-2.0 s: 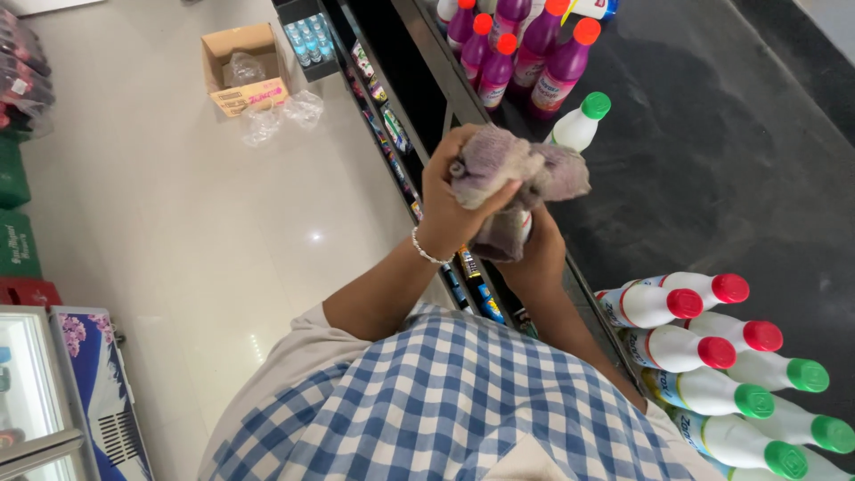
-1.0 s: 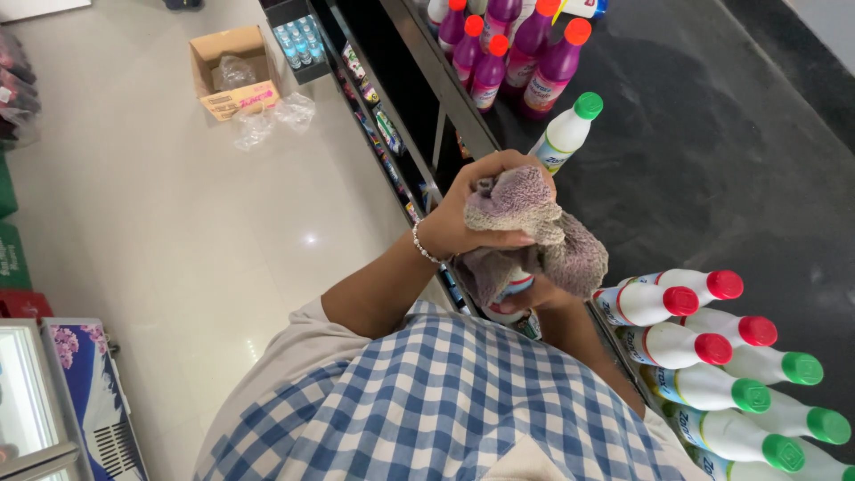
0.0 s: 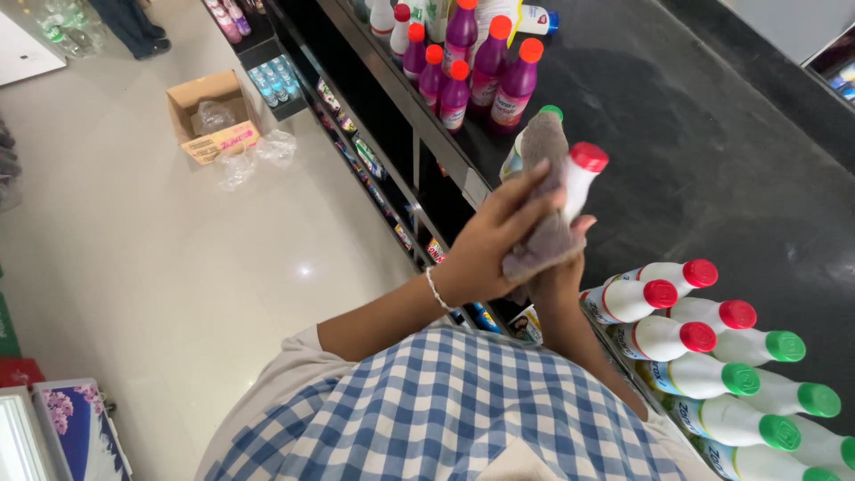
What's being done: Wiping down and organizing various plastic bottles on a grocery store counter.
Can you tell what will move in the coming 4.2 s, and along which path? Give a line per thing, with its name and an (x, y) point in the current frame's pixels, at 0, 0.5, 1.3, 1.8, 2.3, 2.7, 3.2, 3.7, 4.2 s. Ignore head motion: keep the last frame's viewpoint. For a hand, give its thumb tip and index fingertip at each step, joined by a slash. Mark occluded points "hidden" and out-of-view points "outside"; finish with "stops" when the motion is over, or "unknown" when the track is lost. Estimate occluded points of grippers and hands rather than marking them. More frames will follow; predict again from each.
purple-gray cleaning cloth: (542, 200) (481, 236) (420, 170) (499, 214) (606, 198) (617, 205) (634, 207) (720, 391) (770, 393)
white bottle with red cap: (573, 194) (533, 220) (519, 213) (486, 293) (513, 280) (539, 267) (579, 247) (638, 265) (638, 265)
white bottle with red cap: (625, 301) (625, 301) (625, 301) (625, 301) (625, 301) (625, 301) (625, 301) (771, 477) (745, 475)
left hand: (551, 263)/(557, 194) (491, 228)/(504, 200) (408, 201)/(408, 145) (506, 229)/(500, 165) (610, 214)/(623, 167) (614, 210)/(626, 182) (639, 222)/(644, 184) (706, 411)/(735, 376) (790, 396)/(793, 349)
right hand: (583, 239)/(549, 200) (473, 259)/(529, 192) (481, 247)/(511, 201) (476, 284)/(487, 237) (530, 260)/(610, 224) (535, 286)/(566, 250) (659, 363)/(682, 348) (729, 450)/(758, 429) (658, 451)/(764, 413)

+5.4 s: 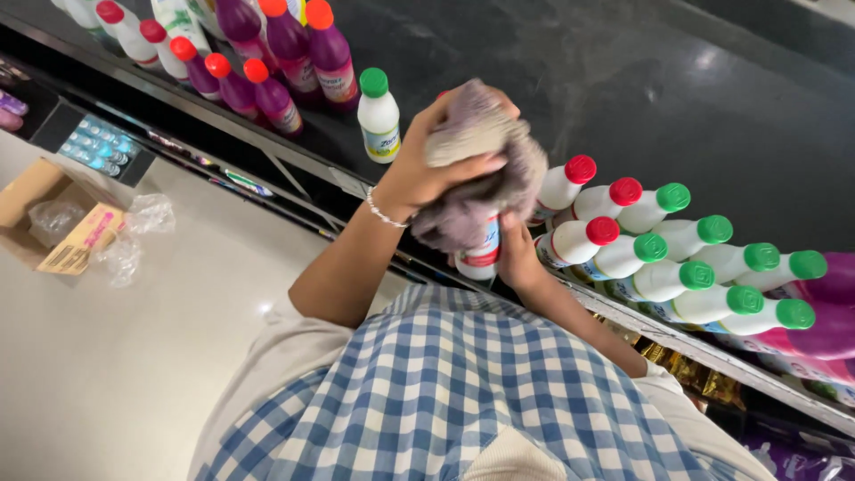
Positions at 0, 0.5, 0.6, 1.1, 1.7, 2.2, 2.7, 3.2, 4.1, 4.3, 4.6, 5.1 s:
purple-gray cleaning cloth: (481, 163) (524, 140) (522, 142) (559, 135) (632, 213) (629, 199) (475, 218) (463, 198) (457, 222) (436, 200) (380, 139) (505, 252)
white bottle with red cap: (478, 249) hidden hidden hidden (496, 125) stops
white bottle with red cap: (561, 187) (561, 187) (561, 187) (561, 187) (638, 225) (541, 248) (476, 262) (485, 239) (497, 205) (510, 190) (474, 168) (451, 182)
left hand: (494, 167)/(494, 96) (526, 147)/(534, 105) (524, 148)/(528, 108) (558, 158)/(561, 115) (631, 220)/(658, 197) (624, 211)/(636, 173) (481, 199)/(478, 156) (467, 180)/(457, 137) (470, 183)/(484, 173) (443, 180)/(439, 151) (380, 126)/(369, 90) (498, 270)/(525, 227)
right hand: (503, 218)/(482, 207) (470, 208)/(488, 169) (472, 209)/(491, 167) (544, 242)/(547, 223) (638, 250)/(681, 211) (542, 250)/(623, 173) (473, 297)/(451, 237) (441, 262)/(464, 192) (487, 242)/(514, 180) (490, 214)/(528, 163) (463, 186)/(496, 144) (507, 259)/(520, 210)

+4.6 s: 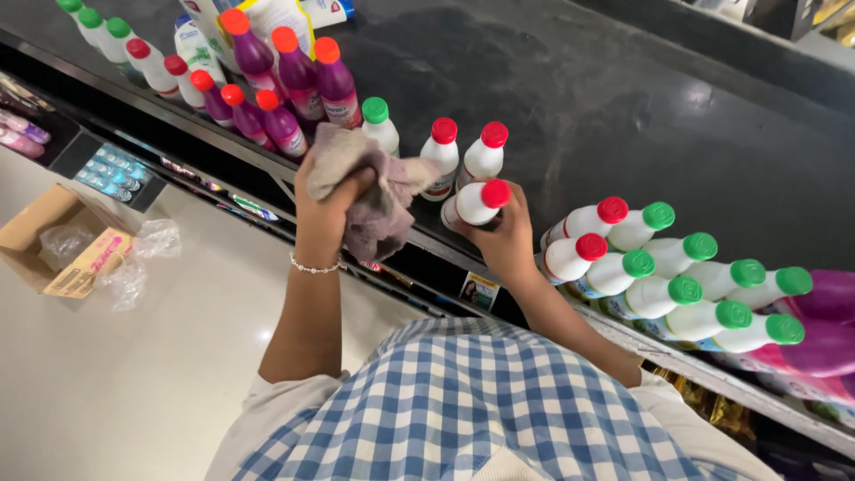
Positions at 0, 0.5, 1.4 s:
purple-gray cleaning cloth: (370, 187) (487, 293) (727, 278)
white bottle with red cap: (474, 203) (453, 217) (453, 217)
white bottle with red cap: (569, 258) (569, 258) (764, 342)
left hand: (369, 175)/(358, 144) (481, 311)/(506, 268) (739, 341)/(745, 253)
right hand: (455, 225)/(483, 184) (499, 296)/(507, 248) (782, 350)/(800, 311)

